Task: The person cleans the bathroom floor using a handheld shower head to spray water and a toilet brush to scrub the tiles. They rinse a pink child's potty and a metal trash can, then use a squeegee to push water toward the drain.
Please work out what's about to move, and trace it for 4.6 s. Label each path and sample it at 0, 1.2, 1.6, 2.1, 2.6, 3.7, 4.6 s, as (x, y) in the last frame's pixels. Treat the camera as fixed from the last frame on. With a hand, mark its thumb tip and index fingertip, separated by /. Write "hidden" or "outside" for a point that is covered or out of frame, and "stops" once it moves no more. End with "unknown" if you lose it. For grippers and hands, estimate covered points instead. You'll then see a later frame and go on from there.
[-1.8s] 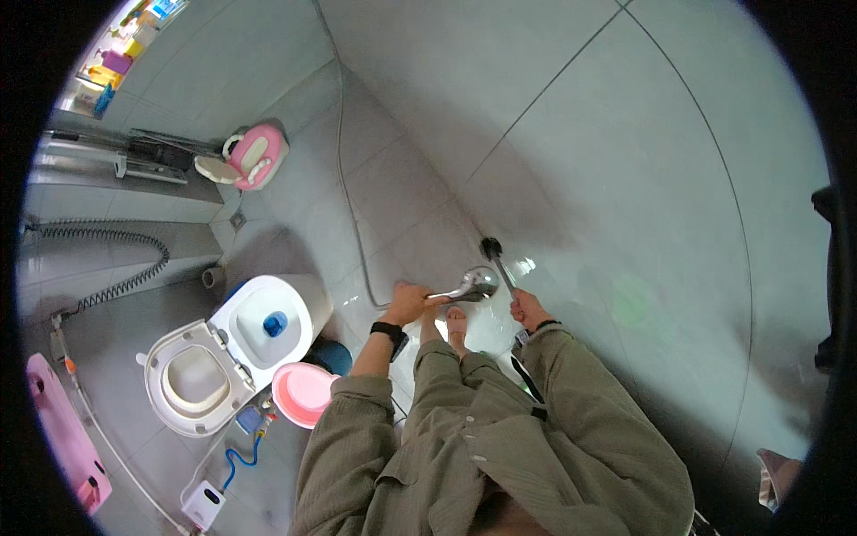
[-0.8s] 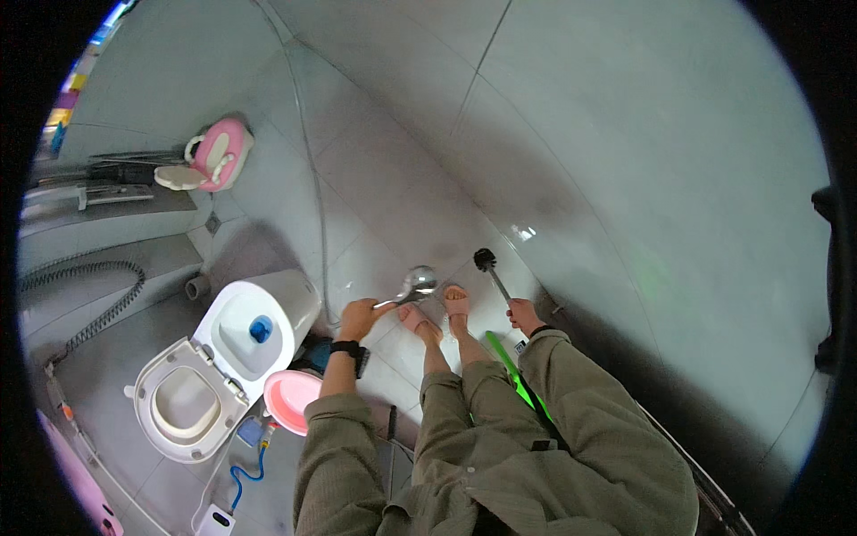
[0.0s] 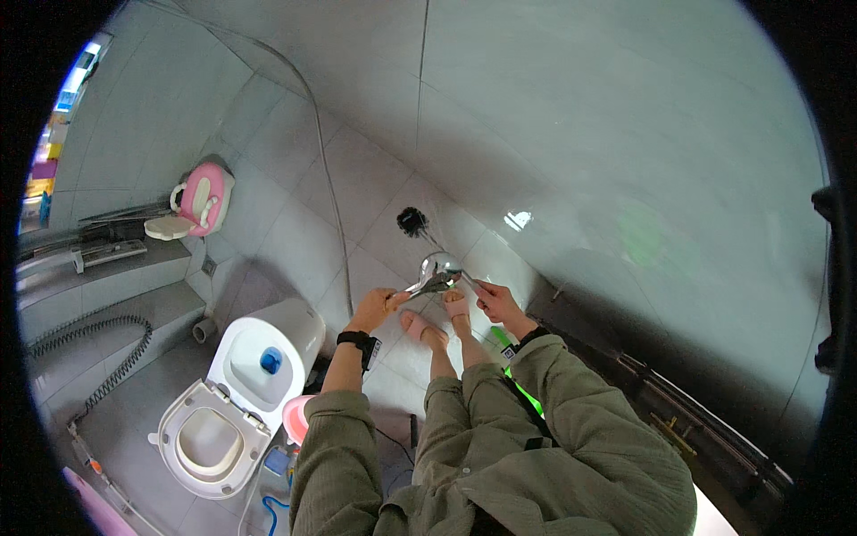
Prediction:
chrome handheld shower head: (434, 277) (400, 251) (488, 312) (525, 355) (421, 304) (388, 310) (273, 220)
black-bristled toilet brush with metal handle: (433, 243) (469, 253) (545, 285) (559, 312) (543, 295) (453, 252) (432, 179)
left hand: (404, 291)/(392, 304) (382, 280)/(375, 293) (454, 333)/(448, 317) (496, 353)/(478, 356) (409, 316)/(386, 324) (371, 326)/(355, 335) (275, 249)/(297, 272)
right hand: (478, 286)/(472, 279) (512, 299)/(507, 307) (568, 342)/(556, 341) (581, 362)/(569, 358) (576, 339)/(562, 335) (514, 285)/(499, 286) (490, 205)/(480, 210)

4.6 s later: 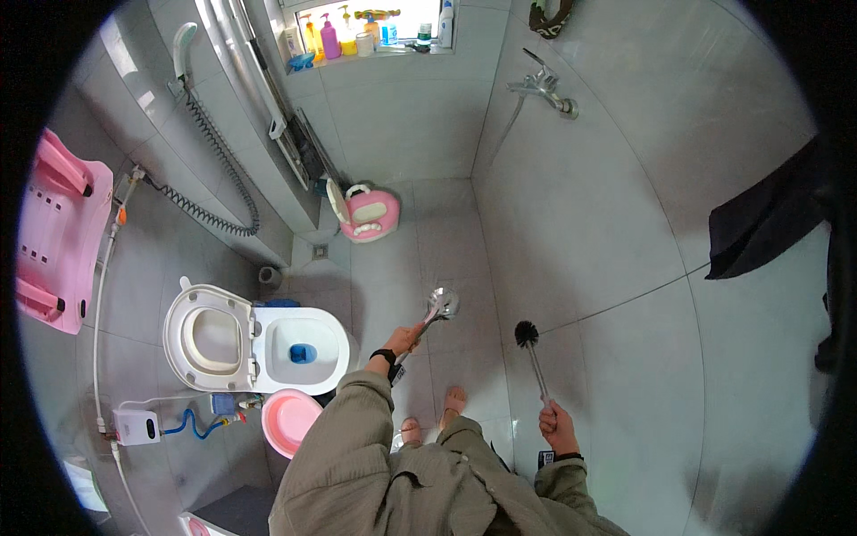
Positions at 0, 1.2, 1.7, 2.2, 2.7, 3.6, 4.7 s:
chrome handheld shower head: (438, 307) (475, 233) (464, 191) (424, 163) (400, 161) (384, 201) (401, 190)
black-bristled toilet brush with metal handle: (536, 366) (533, 289) (525, 270) (479, 198) (458, 195) (474, 224) (448, 204)
left hand: (425, 322)/(418, 344) (461, 248)/(449, 260) (451, 205)/(453, 223) (411, 177)/(421, 200) (395, 174)/(408, 194) (385, 213)/(400, 221) (393, 202)/(402, 214)
right hand: (553, 400)/(545, 399) (551, 322)/(547, 326) (537, 296)/(533, 302) (495, 224)/(491, 230) (462, 208)/(459, 214) (473, 235)/(476, 236) (455, 227)/(458, 223)

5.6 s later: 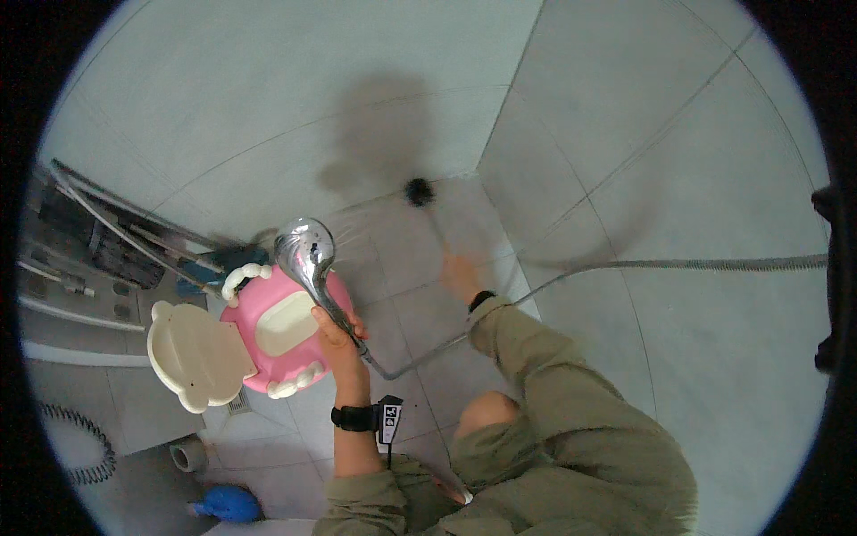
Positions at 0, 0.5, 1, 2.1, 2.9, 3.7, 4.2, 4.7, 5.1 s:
chrome handheld shower head: (308, 260) (317, 260) (310, 256) (390, 241) (443, 234) (446, 221) (422, 212) (408, 208) (374, 200)
black-bristled toilet brush with metal handle: (434, 222) (429, 237) (428, 264) (523, 223) (532, 260) (556, 287) (526, 281) (532, 249) (526, 255)
left hand: (313, 310)/(350, 320) (318, 306)/(357, 321) (317, 303)/(356, 319) (374, 291)/(397, 316) (407, 277)/(413, 315) (396, 257)/(379, 278) (388, 246)/(376, 273) (377, 246)/(378, 277) (355, 245)/(373, 274)
right hand: (446, 264)/(446, 243) (454, 284)/(451, 263) (469, 306)/(461, 286) (545, 275)/(545, 259) (578, 325)/(575, 298) (610, 372)/(607, 343) (577, 353)/(572, 325) (563, 314)/(561, 294) (554, 314)/(551, 294)

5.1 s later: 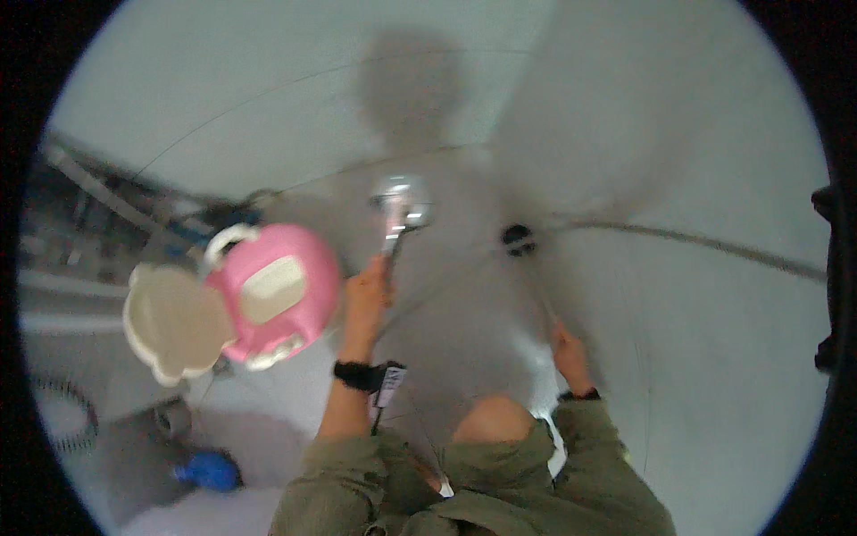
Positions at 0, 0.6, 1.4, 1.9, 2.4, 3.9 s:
chrome handheld shower head: (399, 210) (297, 194) (335, 253) (230, 278) (218, 304) (458, 241)
black-bristled toilet brush with metal handle: (534, 277) (514, 324) (504, 286) (499, 286) (502, 285) (515, 290)
pink child's potty with cream lid: (270, 292) (270, 292) (270, 292) (270, 292) (265, 286) (391, 151)
left hand: (376, 257)/(389, 287) (296, 241)/(323, 267) (322, 290)/(338, 318) (232, 321)/(259, 342) (250, 333)/(252, 350) (409, 283)/(404, 253)
right hand: (554, 338)/(553, 318) (535, 373)/(535, 357) (540, 321)/(536, 309) (538, 325)/(532, 308) (541, 324)/(536, 308) (547, 338)/(545, 323)

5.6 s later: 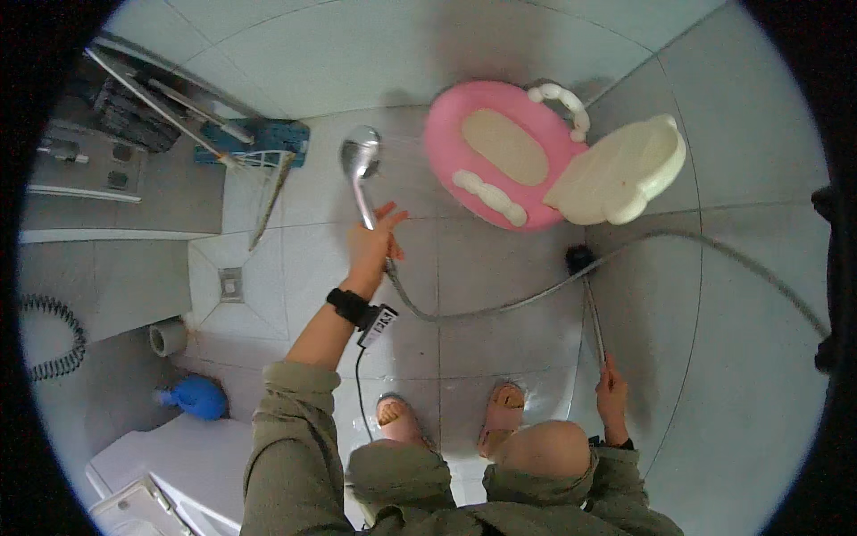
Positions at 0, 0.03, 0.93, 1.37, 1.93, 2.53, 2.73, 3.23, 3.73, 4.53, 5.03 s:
chrome handheld shower head: (359, 161) (342, 155) (483, 442) (293, 527) outside outside outside outside outside outside outside
black-bristled toilet brush with metal handle: (592, 306) (592, 308) (628, 329) (653, 436) hidden hidden hidden outside outside outside outside
left hand: (399, 217)/(397, 209) (386, 208)/(383, 201) (391, 519)/(392, 481) outside outside outside outside outside outside outside outside
right hand: (604, 370)/(606, 355) (605, 373)/(607, 357) (651, 376)/(645, 377) (698, 464)/(705, 484) unknown

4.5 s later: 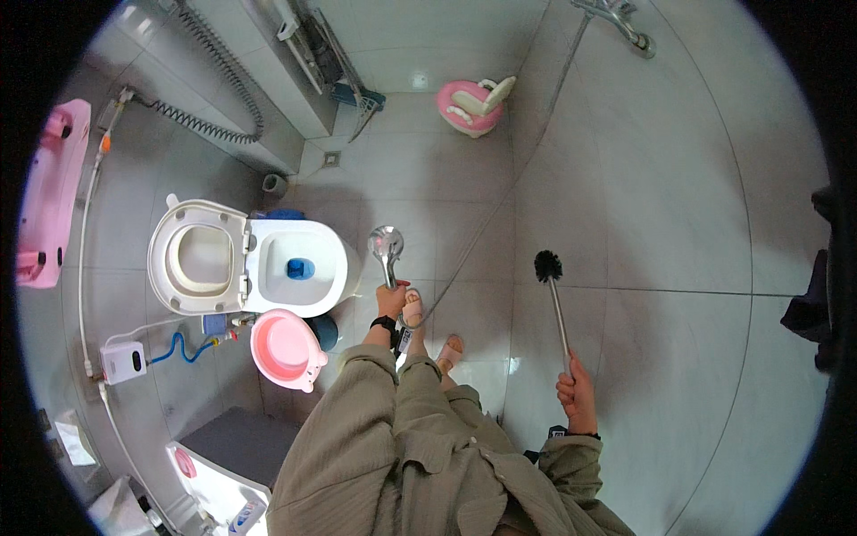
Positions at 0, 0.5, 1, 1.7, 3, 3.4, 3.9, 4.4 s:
chrome handheld shower head: (387, 249) (371, 279) (448, 319) (494, 414) (471, 397) (497, 411) (493, 392) (474, 368)
black-bristled toilet brush with metal handle: (557, 310) (536, 297) (551, 332) (555, 359) (549, 375) (542, 364) (536, 334) (534, 315)
left hand: (403, 287)/(408, 285) (382, 310)/(387, 307) (411, 323)/(413, 320) (463, 389)/(460, 386) (435, 399)/(436, 393) (461, 397)/(459, 393) (455, 394)/(455, 392) (439, 376)/(439, 373)
right hand: (576, 360)/(569, 351) (563, 349)/(554, 339) (556, 385)/(552, 375) (549, 429)/(546, 416) (566, 431)/(560, 420) (560, 425)/(556, 415) (554, 394)/(551, 386) (562, 369)/(556, 363)

